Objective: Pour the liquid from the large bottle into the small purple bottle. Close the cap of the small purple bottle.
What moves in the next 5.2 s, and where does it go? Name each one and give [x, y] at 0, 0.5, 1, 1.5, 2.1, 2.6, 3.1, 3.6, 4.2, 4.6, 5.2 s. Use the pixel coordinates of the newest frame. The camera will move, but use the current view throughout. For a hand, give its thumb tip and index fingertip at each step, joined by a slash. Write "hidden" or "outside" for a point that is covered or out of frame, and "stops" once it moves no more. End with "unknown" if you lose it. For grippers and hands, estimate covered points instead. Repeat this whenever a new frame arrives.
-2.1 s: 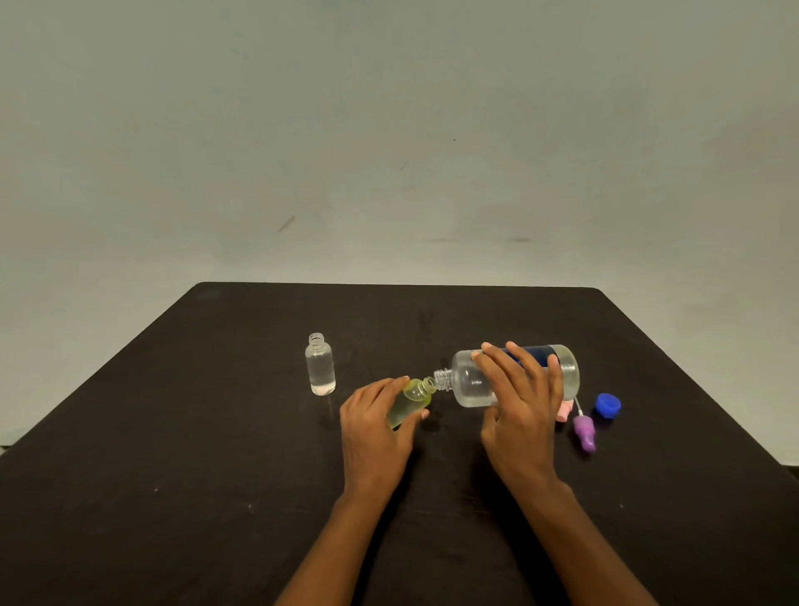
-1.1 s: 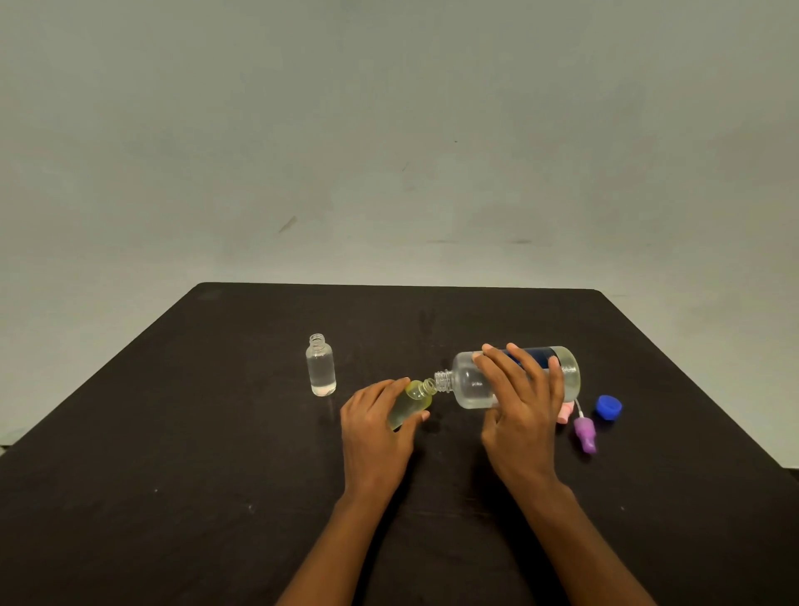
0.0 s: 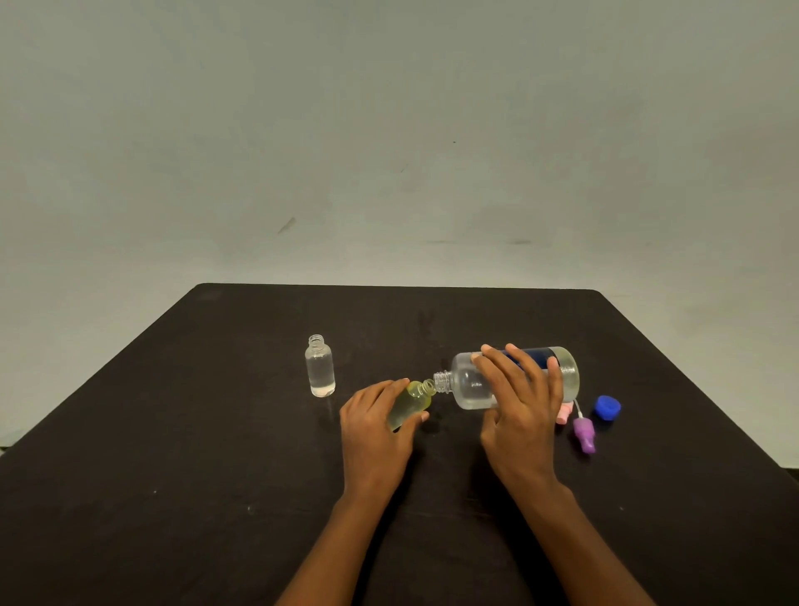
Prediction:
large clear bottle with blue label: [512, 379] [510, 379] [505, 378] [489, 380] [485, 381] [480, 375] [479, 375] [480, 374] [532, 358] stops
small yellow-tinted bottle: [409, 404] [409, 403] [409, 401] [395, 395] [387, 395] stops
left hand: [425, 416]/[408, 379] [425, 416]/[408, 379] [426, 412]/[406, 377] [413, 399]/[394, 373] [404, 398]/[383, 375] stops
right hand: [507, 405]/[485, 349] [507, 405]/[484, 350] [490, 407]/[487, 348] [459, 393]/[509, 343] [462, 387]/[504, 341] [464, 386]/[497, 344] [520, 366]/[537, 340] [453, 399]/[522, 344] [507, 377]/[572, 351] [570, 403]/[612, 379] [556, 401]/[605, 394]

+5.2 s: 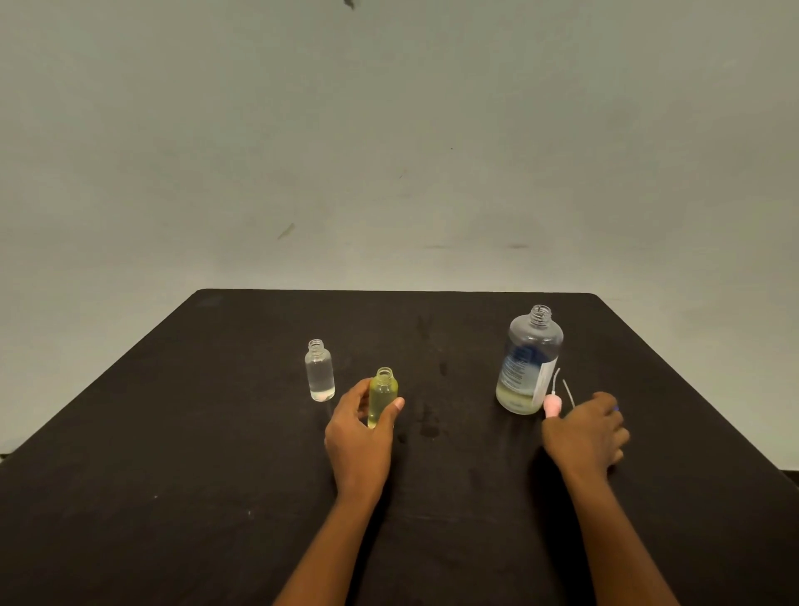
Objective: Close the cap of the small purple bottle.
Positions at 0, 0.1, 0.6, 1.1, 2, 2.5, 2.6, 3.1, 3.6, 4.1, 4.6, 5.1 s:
small yellow-tinted bottle: [382, 397] [381, 397] [384, 398] [389, 401] [393, 402] [412, 409] [416, 412] [418, 417] stops
purple spray cap with tube: hidden hidden [531, 369] [485, 383] [482, 396] [464, 399] [455, 399] [448, 398] [454, 404] [449, 391] stops
left hand: [400, 400]/[377, 379] [400, 400]/[377, 379] [402, 402]/[381, 380] [408, 409]/[389, 381] [410, 410]/[390, 380] [428, 421]/[413, 383] [436, 421]/[421, 384] [438, 423]/[428, 387] [437, 427]/[433, 391] [441, 422]/[431, 389] stops
right hand: [554, 404]/[602, 397] [559, 404]/[606, 393] [520, 376]/[543, 347] [477, 387]/[484, 358] [481, 389]/[482, 373] [458, 394]/[460, 378] [449, 401]/[455, 372] [440, 405]/[447, 377] [434, 407]/[455, 392] [442, 405]/[447, 363] [434, 404]/[441, 381] [450, 405]/[448, 366]

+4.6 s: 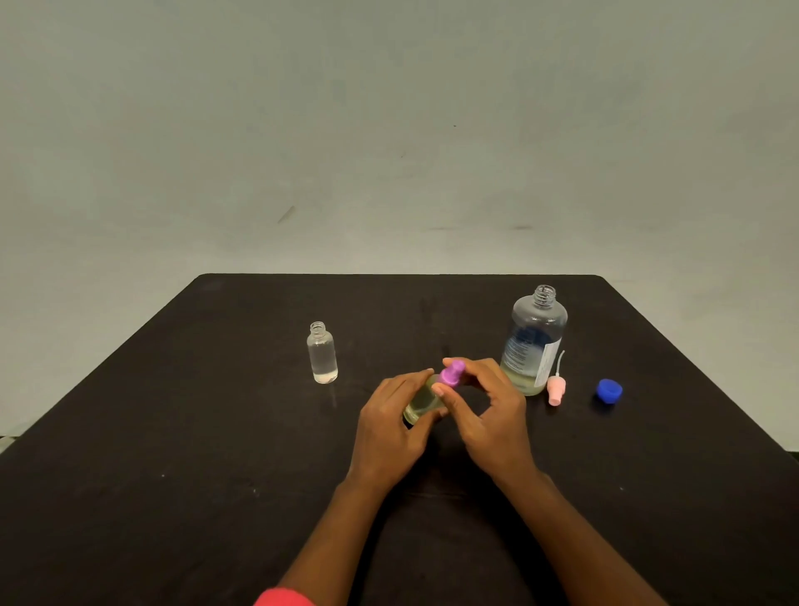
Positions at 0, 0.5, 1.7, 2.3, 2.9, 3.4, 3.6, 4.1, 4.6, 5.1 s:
right hand: [436, 385]/[444, 362] [452, 386]/[451, 347] [445, 381]/[463, 374] [452, 379]/[453, 353] [459, 373]/[451, 351] [442, 381]/[457, 358] [444, 386]/[445, 351] [438, 383]/[450, 360] [445, 379]/[454, 369] [453, 376]/[452, 359]

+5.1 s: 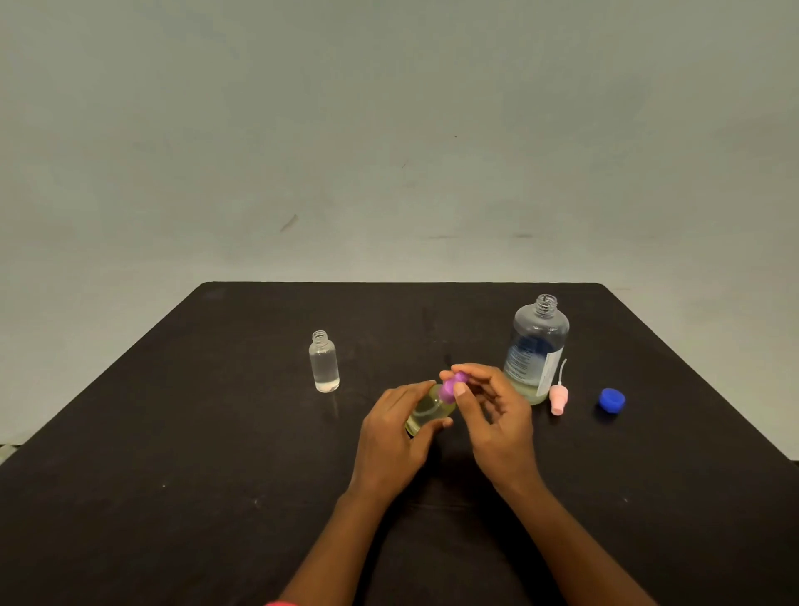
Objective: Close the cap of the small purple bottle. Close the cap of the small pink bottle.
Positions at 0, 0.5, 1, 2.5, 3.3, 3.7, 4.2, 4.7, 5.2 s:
small yellow-tinted bottle: [428, 410] [429, 411] [417, 404] [282, 375] [292, 376] stops
small clear bottle: [323, 364] [323, 364] [323, 364] [323, 364] [323, 364] [323, 364] [325, 359] [326, 356] [339, 357]
purple spray cap with tube: [453, 386] [454, 388] [436, 375] [274, 344] [285, 345] stops
pink spray cap with tube: [558, 399] [558, 399] [558, 399] hidden [561, 398] [574, 390] [569, 388] stops
left hand: [451, 416]/[435, 382] [451, 417]/[437, 383] [437, 408]/[421, 375] [291, 375]/[268, 353] [308, 380]/[272, 353] [325, 383]/[291, 348] [362, 371]/[343, 314] [331, 377]/[331, 318] [335, 376]/[344, 323]
right hand: [455, 386]/[454, 369] [454, 387]/[454, 367] [463, 382]/[469, 355] [565, 386]/[603, 368] [553, 415]/[566, 388] [569, 400]/[584, 379] [564, 395]/[575, 374] [558, 394]/[569, 374] [562, 391]/[575, 371]

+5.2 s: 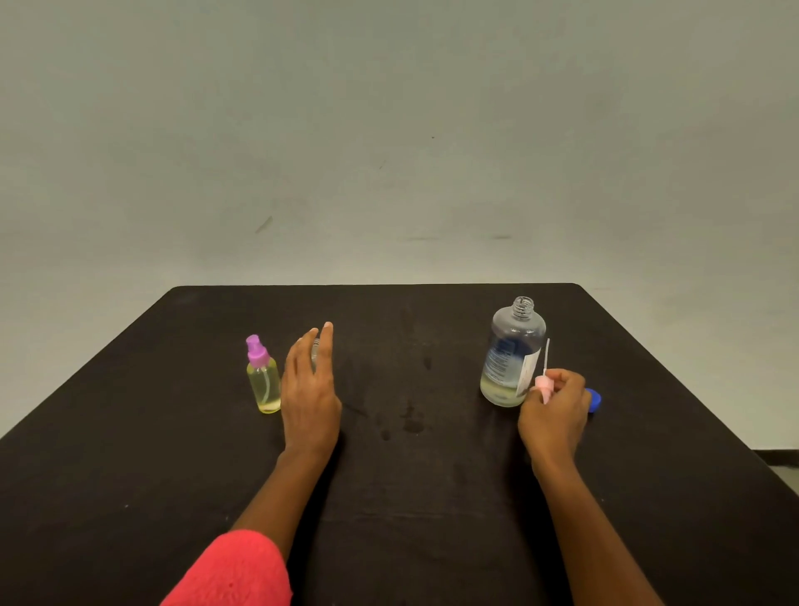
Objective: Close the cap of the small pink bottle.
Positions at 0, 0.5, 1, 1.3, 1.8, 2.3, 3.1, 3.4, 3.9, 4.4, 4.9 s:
small clear bottle: [315, 364] [356, 387] [373, 397] [373, 398] [396, 418] [397, 426] stops
pink spray cap with tube: [544, 387] [528, 364] [463, 386] [476, 392] [420, 406] [421, 410] [413, 400] [413, 400] [415, 402] stops
left hand: [311, 382]/[320, 328] [367, 395]/[346, 343] [380, 409]/[371, 373] [382, 411]/[372, 373] [405, 424]/[401, 388] [412, 433]/[409, 388] [413, 428]/[398, 378] [411, 429]/[398, 381] [412, 431]/[399, 382] [412, 430]/[406, 390] [415, 432]/[409, 392]
right hand: [539, 392]/[552, 371] [517, 362]/[541, 340] [466, 379]/[455, 366] [484, 379]/[468, 368] [414, 401]/[408, 391] [405, 404]/[418, 401] [411, 414]/[426, 355] [403, 414]/[428, 359] [400, 415]/[422, 363] [401, 412]/[416, 385] [407, 406]/[418, 390]

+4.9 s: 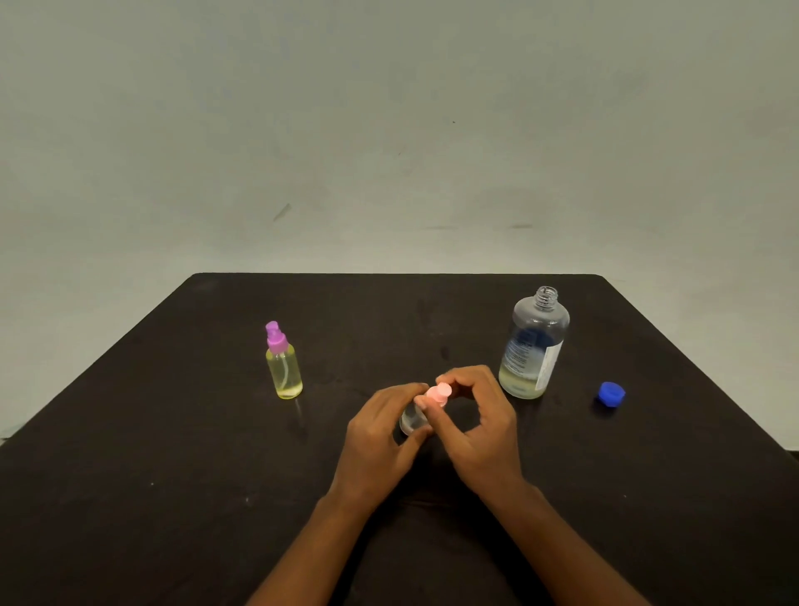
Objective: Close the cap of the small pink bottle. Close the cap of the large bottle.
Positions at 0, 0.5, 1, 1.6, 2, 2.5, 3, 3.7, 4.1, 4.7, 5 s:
small clear bottle: [415, 417] [414, 416] [413, 418] [389, 386] [365, 369] stops
pink spray cap with tube: [438, 395] [434, 395] [433, 394] [391, 359] [365, 341] [358, 333] stops
blue screw cap: [611, 394] [611, 394] [611, 394] [611, 394] [611, 394] hidden hidden [568, 289] [551, 289] [542, 288] [541, 285]
left hand: [433, 422]/[427, 382] [433, 418]/[425, 380] [432, 421]/[424, 379] [405, 393]/[385, 360] [381, 370]/[357, 343] [376, 365]/[347, 338] [381, 370]/[336, 333] [393, 379]/[362, 337] [424, 376]/[408, 337] [534, 325]/[536, 293] [526, 321]/[532, 300]
right hand: [425, 396]/[437, 380] [429, 395]/[427, 377] [422, 396]/[426, 380] [473, 372]/[494, 338] [531, 358]/[553, 333] [591, 371]/[618, 357] [577, 407]/[593, 377] [555, 294]/[569, 270] [539, 302]/[550, 277] [525, 293]/[547, 279] [535, 285]/[547, 254]

